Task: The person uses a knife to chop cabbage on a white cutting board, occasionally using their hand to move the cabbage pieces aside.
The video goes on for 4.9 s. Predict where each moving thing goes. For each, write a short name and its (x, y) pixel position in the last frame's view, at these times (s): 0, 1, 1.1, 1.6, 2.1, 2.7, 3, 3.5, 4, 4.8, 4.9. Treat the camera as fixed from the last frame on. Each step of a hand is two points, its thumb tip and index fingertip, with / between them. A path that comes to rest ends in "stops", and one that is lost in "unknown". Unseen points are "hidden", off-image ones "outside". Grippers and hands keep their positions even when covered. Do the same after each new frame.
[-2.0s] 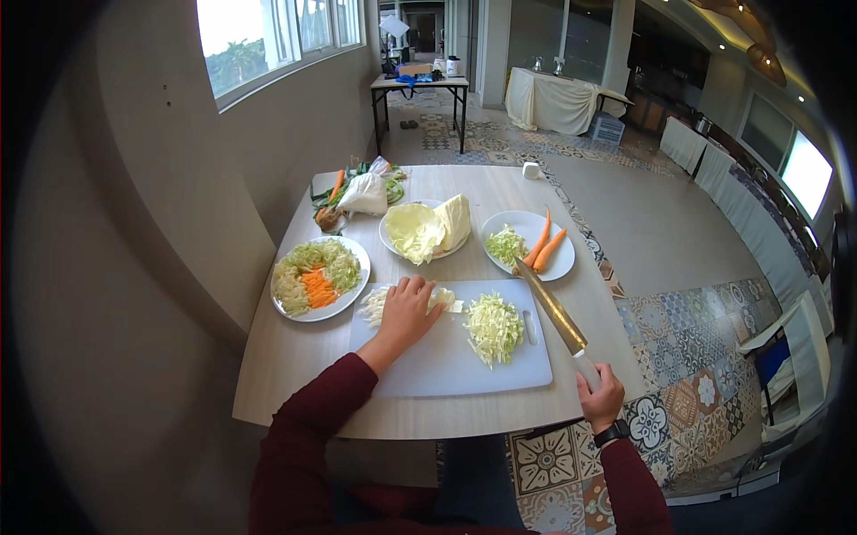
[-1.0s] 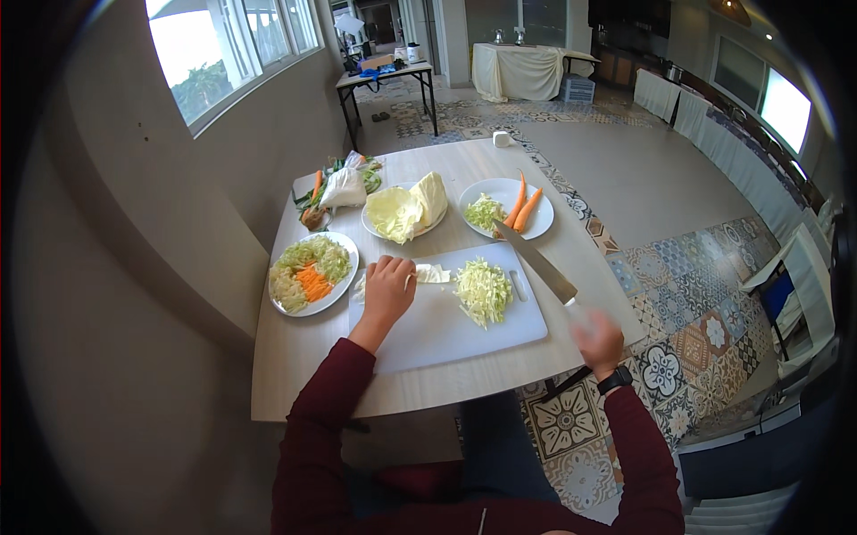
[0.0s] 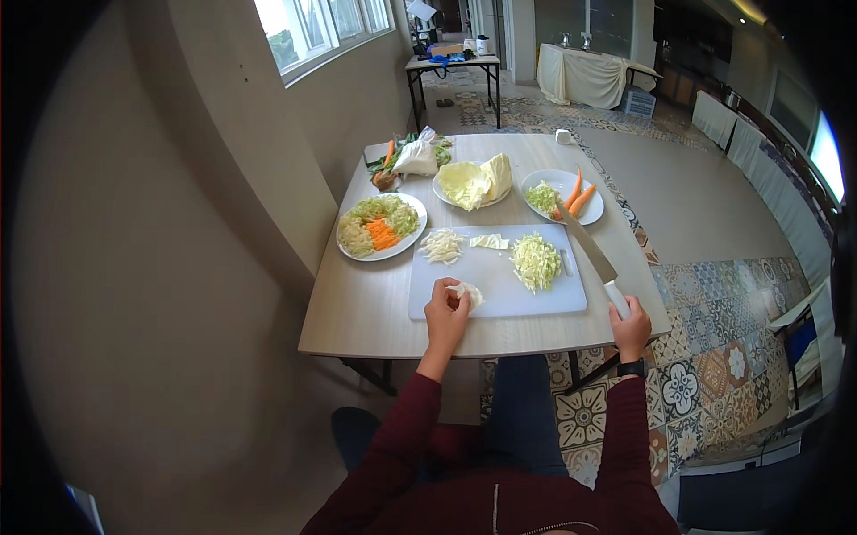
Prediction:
white-handled kitchen knife: (599, 261) (524, 320) (523, 320) (509, 329) stops
left hand: (464, 291)/(461, 288) (467, 309)/(461, 294) (465, 310)/(460, 294) (472, 310)/(473, 297) stops
right hand: (612, 306)/(623, 302) (544, 372)/(545, 359) (544, 373)/(545, 360) (534, 384)/(535, 359) (532, 382)/(531, 350) (534, 387)/(533, 355) (532, 380)/(531, 348) (523, 382)/(523, 351) (535, 384)/(534, 353) (530, 379)/(529, 347) (529, 379)/(528, 347)

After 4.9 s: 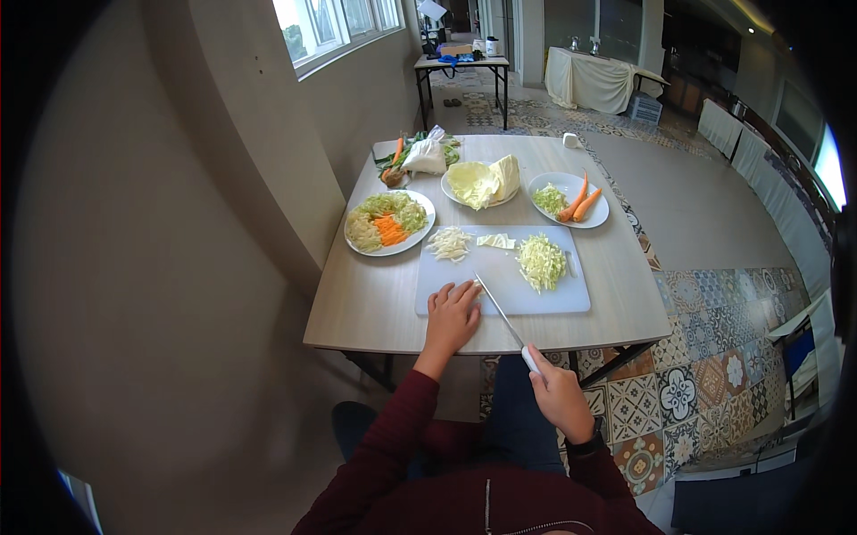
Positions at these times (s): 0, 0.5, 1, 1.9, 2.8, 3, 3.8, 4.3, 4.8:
white-handled kitchen knife: (508, 324) (510, 331) (507, 320) (507, 326) (512, 318) (512, 319) (506, 321) (501, 312) (492, 305)
right hand: (532, 375)/(532, 343) (537, 385)/(536, 354) (531, 369)/(530, 341) (532, 377)/(532, 347) (539, 367)/(539, 337) (538, 367)/(538, 337) (531, 371)/(531, 341) (526, 357)/(524, 330) (510, 353)/(512, 324)

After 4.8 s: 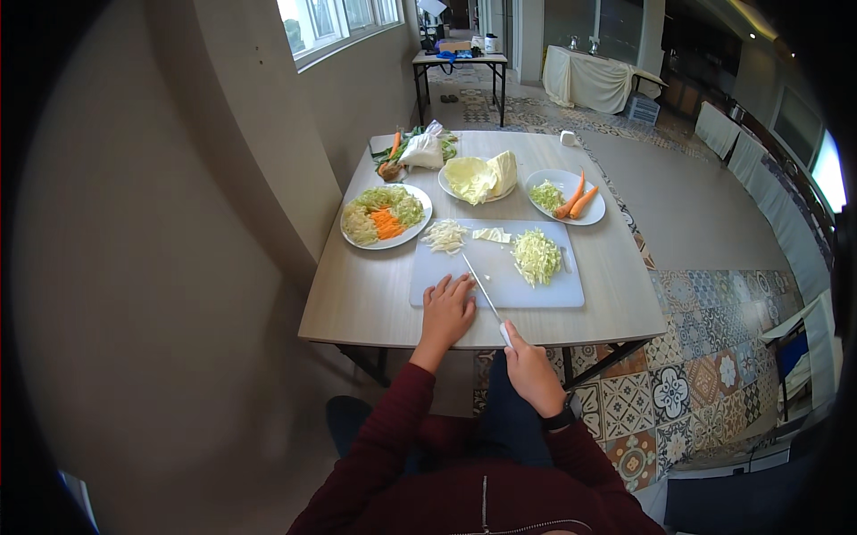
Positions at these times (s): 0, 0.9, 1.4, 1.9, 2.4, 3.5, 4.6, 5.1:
white-handled kitchen knife: (489, 301) (503, 323) (492, 308) (510, 316) (500, 318) (486, 296) (505, 319) (505, 320)
right hand: (506, 349)/(508, 320) (524, 372)/(524, 341) (515, 356)/(513, 325) (533, 363)/(534, 334) (523, 366)/(525, 336) (504, 346)/(506, 318) (529, 373)/(529, 342) (526, 374)/(528, 342)

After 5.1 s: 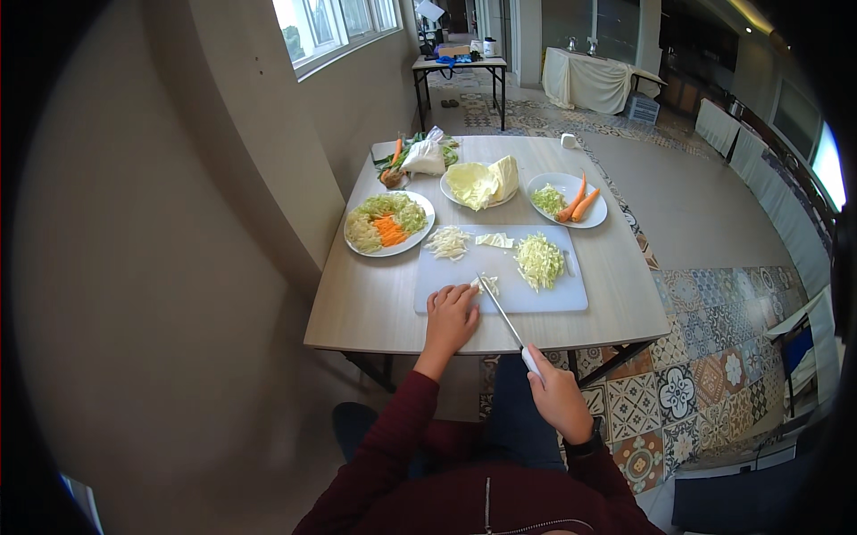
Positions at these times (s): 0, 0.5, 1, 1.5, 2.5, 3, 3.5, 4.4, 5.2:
right hand: (531, 377)/(532, 346) (530, 377)/(532, 347) (533, 380)/(534, 349) (532, 381)/(531, 349) (524, 368)/(523, 339) (528, 380)/(529, 350) (529, 374)/(530, 344) (529, 371)/(529, 340) (532, 358)/(530, 334)

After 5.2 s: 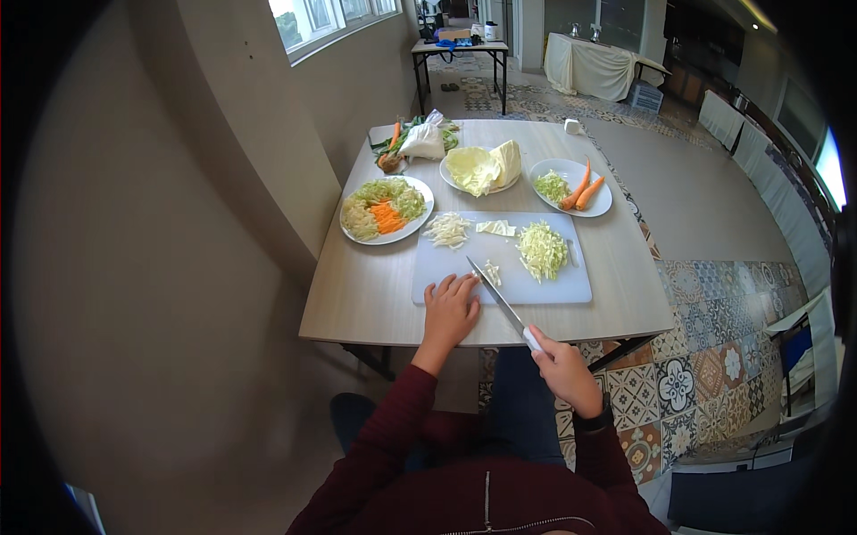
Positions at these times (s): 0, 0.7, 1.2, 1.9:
right hand: (534, 353)/(531, 327) (531, 369)/(531, 338) stops

